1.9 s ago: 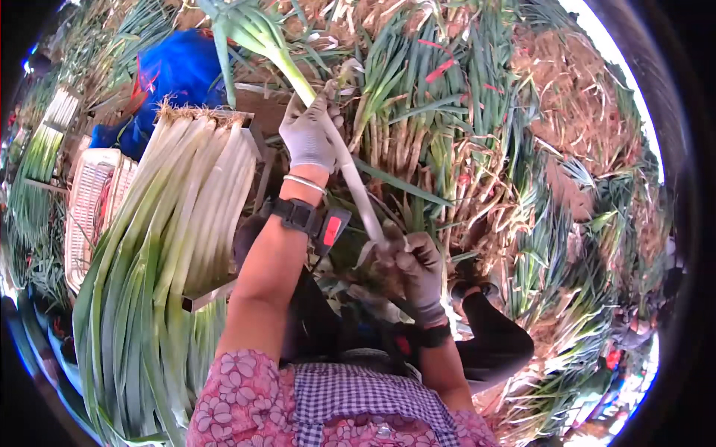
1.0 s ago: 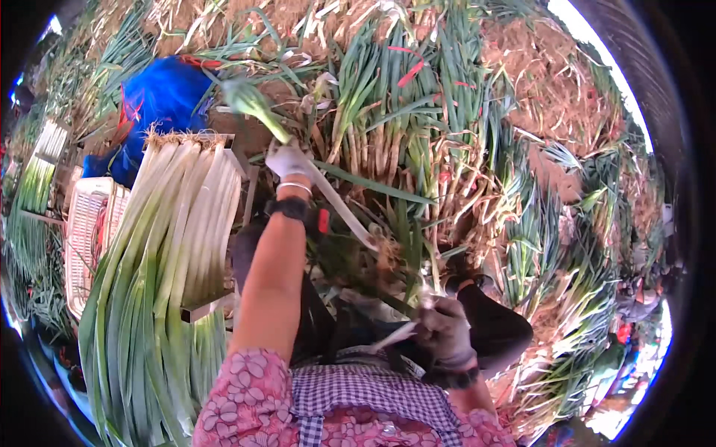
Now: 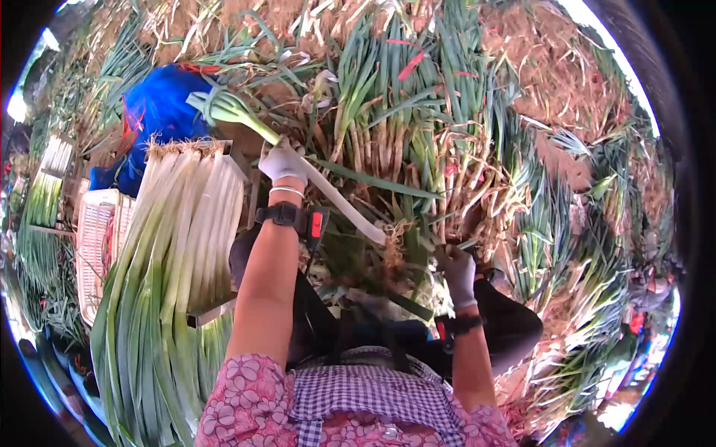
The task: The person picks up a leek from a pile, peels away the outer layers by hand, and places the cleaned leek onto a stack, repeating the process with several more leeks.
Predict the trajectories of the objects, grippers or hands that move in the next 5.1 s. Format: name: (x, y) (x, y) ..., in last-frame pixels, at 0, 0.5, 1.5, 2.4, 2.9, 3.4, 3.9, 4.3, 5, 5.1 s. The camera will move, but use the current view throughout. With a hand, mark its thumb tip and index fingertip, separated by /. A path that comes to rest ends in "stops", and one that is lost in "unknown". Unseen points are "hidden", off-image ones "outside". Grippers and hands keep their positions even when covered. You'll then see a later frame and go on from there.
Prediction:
peeled white-stemmed leek: (286, 150) (292, 157) (370, 127) (180, 311) (182, 301) (183, 316) (187, 360) (184, 374) hidden hidden
left hand: (283, 135)/(280, 132) (294, 146)/(290, 142) (367, 154)/(341, 112) (198, 351)/(167, 329) (193, 342)/(171, 320) (189, 341)/(170, 314) (200, 413)/(167, 407) (205, 445)/(179, 442) (222, 425)/(197, 418) outside/(196, 441)
right hand: (437, 255)/(440, 254) (409, 235)/(405, 230) (593, 70)/(575, 30) (215, 222)/(187, 199) (213, 219)/(195, 200) (203, 277)/(180, 252) (201, 262)/(180, 242) (204, 262)/(180, 243) (207, 261)/(186, 242) (201, 270)/(179, 250)

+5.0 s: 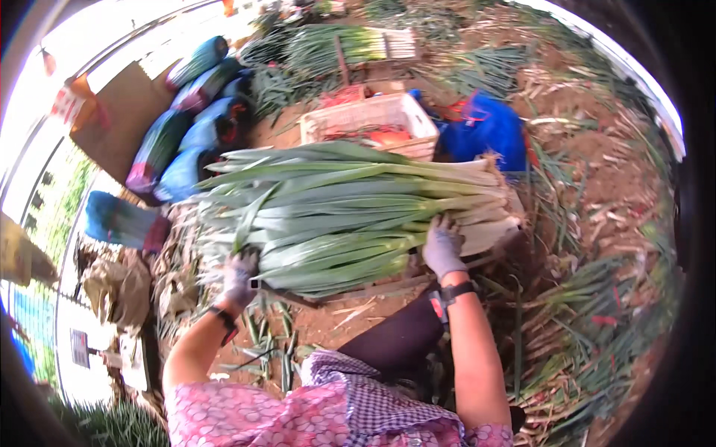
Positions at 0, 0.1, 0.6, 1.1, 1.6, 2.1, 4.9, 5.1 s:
left hand: (253, 276)/(252, 251) (235, 283)/(236, 253) (382, 254)/(392, 231) (377, 250)/(385, 239) (386, 255)/(393, 238) (389, 248)/(393, 236) (492, 362)/(496, 363) (498, 368)/(502, 368)
right hand: (430, 239)/(437, 216) (422, 237)/(429, 212) (422, 249)/(422, 226) (418, 239)/(423, 229) (447, 239)/(448, 225) (488, 225)/(487, 215) (513, 421)/(510, 422) (505, 394)/(505, 390)

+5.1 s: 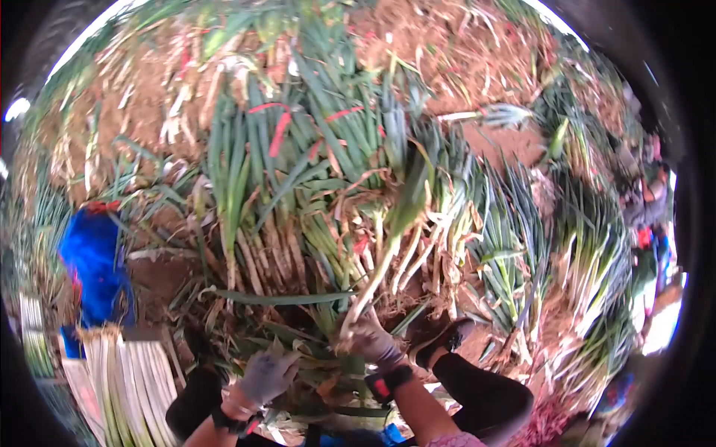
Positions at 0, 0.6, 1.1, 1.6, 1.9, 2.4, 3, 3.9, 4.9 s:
leek with long green leaves: (397, 232) (258, 334) (175, 363) (197, 352) (175, 345) (161, 342) (173, 351) (173, 351) (177, 330)
left hand: (296, 365)/(299, 354) (232, 307)/(242, 292) (146, 347)/(157, 330) (175, 341)/(192, 326) (169, 337)/(178, 325) (141, 328)/(151, 320) (179, 356)/(186, 344) (166, 345)/(163, 321) (162, 322)/(163, 314)
right hand: (345, 330)/(341, 326) (308, 413)/(303, 403) (314, 386)/(302, 362) (212, 372)/(210, 352) (193, 370)/(190, 353) (318, 399)/(316, 374) (217, 379)/(204, 369) (233, 404)/(225, 402) (261, 402)/(259, 386)

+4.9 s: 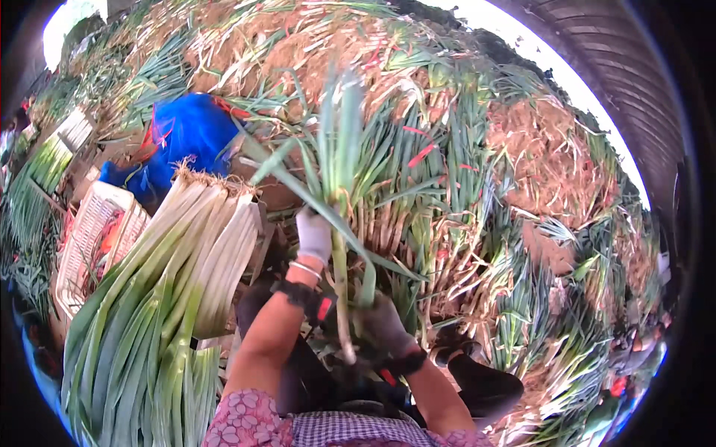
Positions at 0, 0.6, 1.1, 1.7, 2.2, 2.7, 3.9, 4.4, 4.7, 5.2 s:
leek with long green leaves: (338, 218) (337, 220) (350, 239) (357, 241) (359, 238) (373, 239) (341, 224) (330, 215) (335, 202) (350, 213)
left hand: (334, 204)/(333, 201) (338, 204)/(338, 201) (351, 235)/(356, 224) (361, 246)/(365, 228) (362, 239)/(363, 229) (378, 238)/(377, 232) (343, 208)/(339, 199) (325, 196)/(325, 192) (347, 204)/(354, 204) (352, 211)/(367, 202)
right hand: (353, 311)/(353, 300) (342, 307)/(340, 298) (360, 260)/(366, 250) (361, 268)/(369, 260) (359, 265)/(374, 256) (382, 278)/(390, 272) (366, 271)/(379, 247) (363, 293)/(377, 265) (370, 275)/(375, 252) (363, 251)/(376, 234)

